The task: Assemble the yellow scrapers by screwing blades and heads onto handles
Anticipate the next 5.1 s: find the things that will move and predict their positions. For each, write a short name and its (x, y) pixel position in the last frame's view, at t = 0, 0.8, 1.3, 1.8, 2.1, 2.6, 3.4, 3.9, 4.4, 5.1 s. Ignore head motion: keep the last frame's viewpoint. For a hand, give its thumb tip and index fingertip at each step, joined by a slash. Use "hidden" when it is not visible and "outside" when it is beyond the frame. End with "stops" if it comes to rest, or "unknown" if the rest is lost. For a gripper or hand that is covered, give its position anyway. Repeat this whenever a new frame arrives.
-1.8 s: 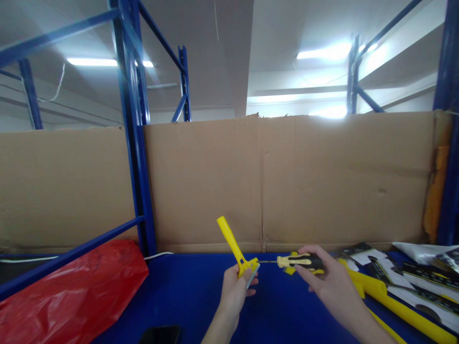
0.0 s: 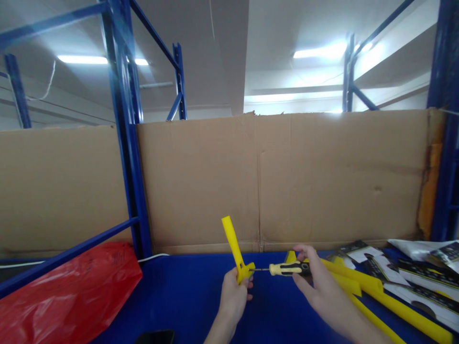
right hand: (295, 267)/(291, 251) (293, 263)/(289, 251) (294, 262)/(290, 249) (293, 264)/(289, 249) (295, 268)/(294, 244) (293, 265)/(291, 248) (293, 262)/(290, 250) (293, 261)/(290, 251) (293, 261)/(288, 257) (290, 266)/(286, 262)

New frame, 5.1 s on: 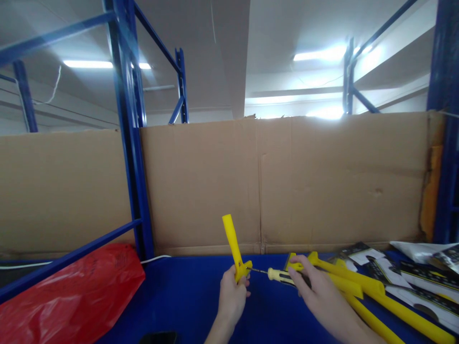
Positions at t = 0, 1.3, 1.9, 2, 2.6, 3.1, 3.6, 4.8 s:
yellow scraper: (235, 247) (236, 247) (236, 246) (237, 246) (223, 239) (249, 241) (268, 281) (338, 272)
black and cream screwdriver: (284, 277) (283, 279) (284, 276) (284, 276) (290, 265) (281, 288) (281, 318) (282, 313)
left hand: (246, 277)/(247, 265) (248, 276)/(247, 266) (249, 272)/(246, 264) (248, 272)/(246, 264) (240, 259)/(236, 252) (250, 261)/(248, 266) (250, 251)/(251, 267) (218, 309)/(215, 291)
right hand: (291, 268)/(287, 264) (289, 270)/(285, 269) (289, 273)/(286, 276) (289, 272)/(287, 277) (299, 255)/(291, 261) (285, 280)/(282, 272) (280, 291)/(274, 264) (344, 266)/(322, 257)

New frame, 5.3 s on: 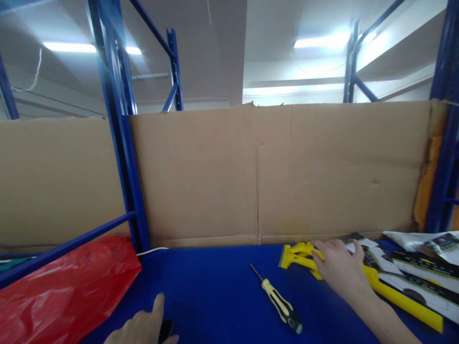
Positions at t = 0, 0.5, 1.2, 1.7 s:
black smartphone: (180, 320) (208, 311) (272, 292) (268, 291)
right hand: (316, 248)/(311, 246) (298, 251)/(291, 249) (273, 272)/(253, 283) (270, 272)/(253, 274)

